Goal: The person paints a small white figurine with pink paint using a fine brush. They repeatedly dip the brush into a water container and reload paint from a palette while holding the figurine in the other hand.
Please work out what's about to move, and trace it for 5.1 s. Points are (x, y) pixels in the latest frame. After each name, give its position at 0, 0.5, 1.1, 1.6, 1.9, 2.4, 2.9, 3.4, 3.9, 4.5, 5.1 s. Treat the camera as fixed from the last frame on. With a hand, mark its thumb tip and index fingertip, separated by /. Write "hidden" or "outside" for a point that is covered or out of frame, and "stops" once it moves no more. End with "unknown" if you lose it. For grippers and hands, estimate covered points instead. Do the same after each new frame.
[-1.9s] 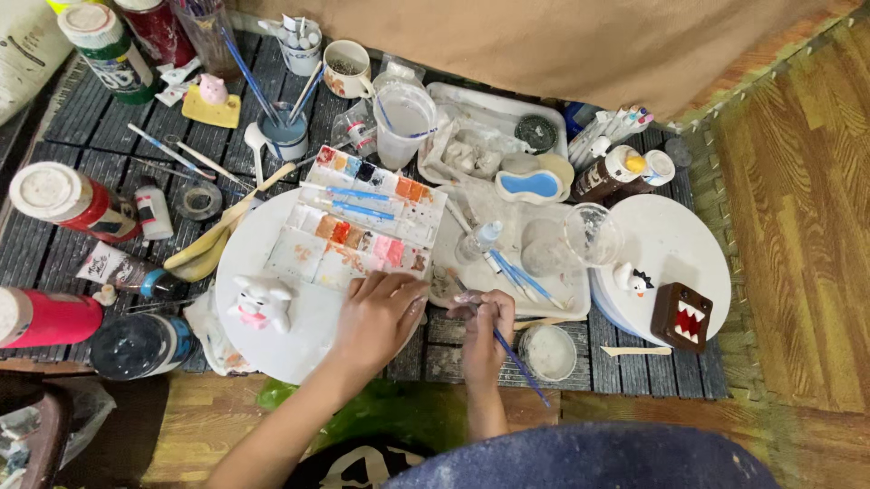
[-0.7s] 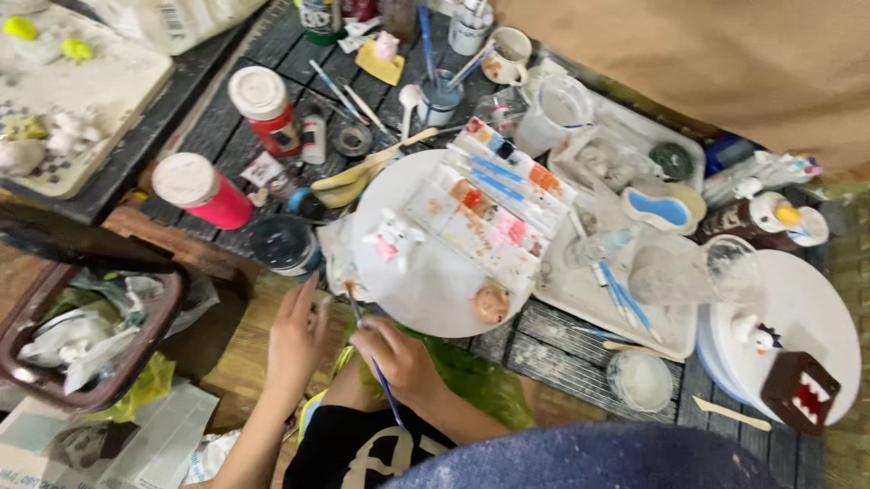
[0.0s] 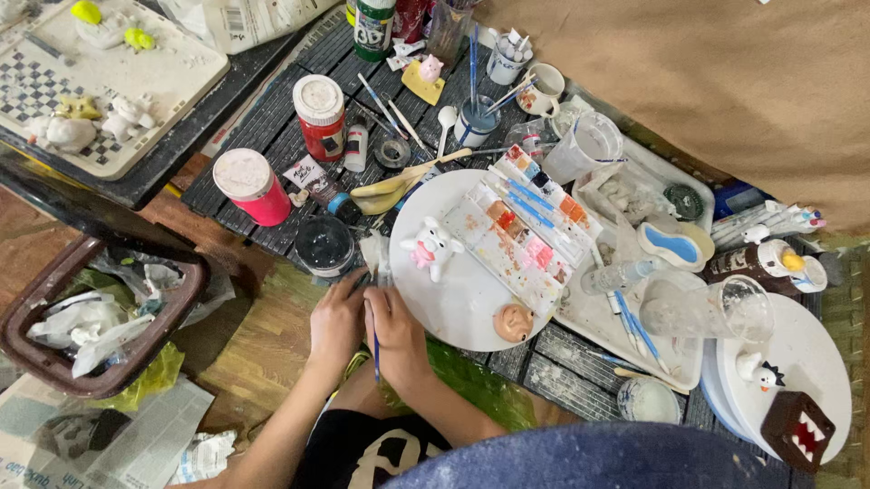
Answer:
dark blue fine paintbrush: (377, 330) (380, 329) (369, 302) (550, 306) (617, 315) (629, 341) (625, 343) (658, 348) (605, 282) (621, 277) (653, 276)
small white bottle with black cap: (356, 145) (356, 145) (356, 145) (356, 145) (357, 151) (414, 152) (540, 277) (555, 287) (563, 304) (571, 287) (583, 275)
left hand: (362, 306)/(368, 288) (364, 306)/(362, 278) (365, 307)/(366, 290) (366, 180)/(360, 164) (371, 175)/(367, 160) (413, 197)/(429, 156) (515, 315)/(540, 300) (515, 326)/(554, 307) (560, 320)/(561, 284) (570, 307)/(564, 286) (585, 295)/(589, 254)
right hand: (370, 310)/(370, 295) (376, 312)/(374, 303) (375, 306)/(374, 295) (519, 293)/(515, 280) (595, 301)/(588, 293) (604, 324)/(597, 317) (603, 328)/(596, 321) (636, 333)/(617, 329) (582, 285)/(582, 298) (592, 281)/(600, 292) (594, 284)/(623, 290)

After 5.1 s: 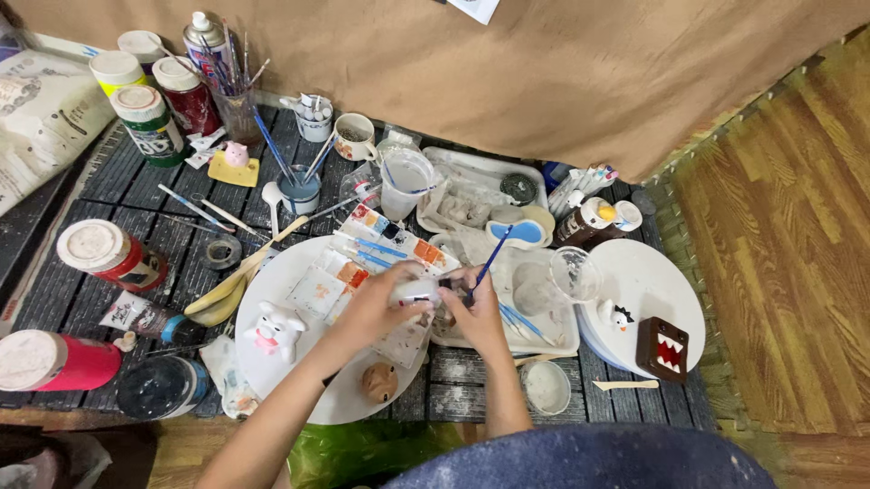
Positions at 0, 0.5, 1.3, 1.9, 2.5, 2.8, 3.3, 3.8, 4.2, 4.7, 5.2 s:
dark blue fine paintbrush: (487, 264) (490, 266) (462, 249) (477, 253) (471, 255) (457, 271) (448, 281) (443, 271) (458, 278) (473, 268) (472, 275)
small white bottle with black cap: (420, 292) (421, 299) (432, 295) (439, 296) (431, 302) (416, 320) (400, 339) (398, 351) (388, 349) (398, 331) (399, 334)
left hand: (428, 310)/(420, 270) (432, 320)/(432, 296) (444, 306)/(426, 282) (447, 311)/(445, 285) (434, 321)/(430, 286) (414, 307)/(424, 312) (402, 323)/(411, 323) (402, 359)/(401, 321) (395, 355)/(397, 324) (383, 323)/(393, 312) (394, 330)/(402, 315)
right hand: (442, 292)/(467, 287) (443, 295)/(466, 288) (446, 265)/(458, 274) (455, 267)/(470, 277) (455, 269)/(455, 275) (442, 278)/(448, 289) (426, 292)/(432, 299) (415, 301)/(429, 301) (415, 320)/(428, 306) (421, 315)/(445, 302) (428, 317)/(453, 307)

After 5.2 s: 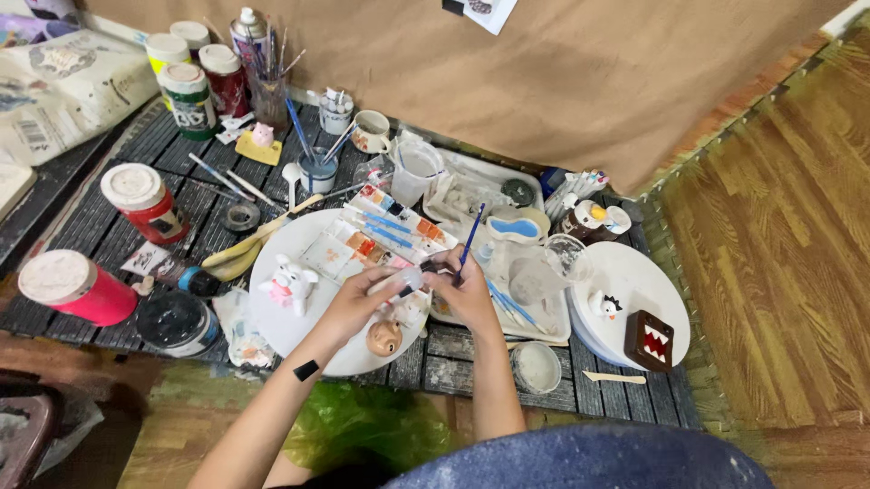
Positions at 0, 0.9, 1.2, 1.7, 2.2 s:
dark blue fine paintbrush: (469, 242) (480, 234) (481, 229) (489, 225) (477, 221)
small white bottle with black cap: (404, 281) (422, 265) (423, 259) stops
left hand: (398, 286)/(405, 277) (425, 279)/(425, 255) (429, 273)/(422, 242) stops
right hand: (428, 277)/(451, 270) (443, 269)/(470, 260) (439, 263)/(466, 255) (449, 249)/(473, 252) (444, 253)/(472, 250)

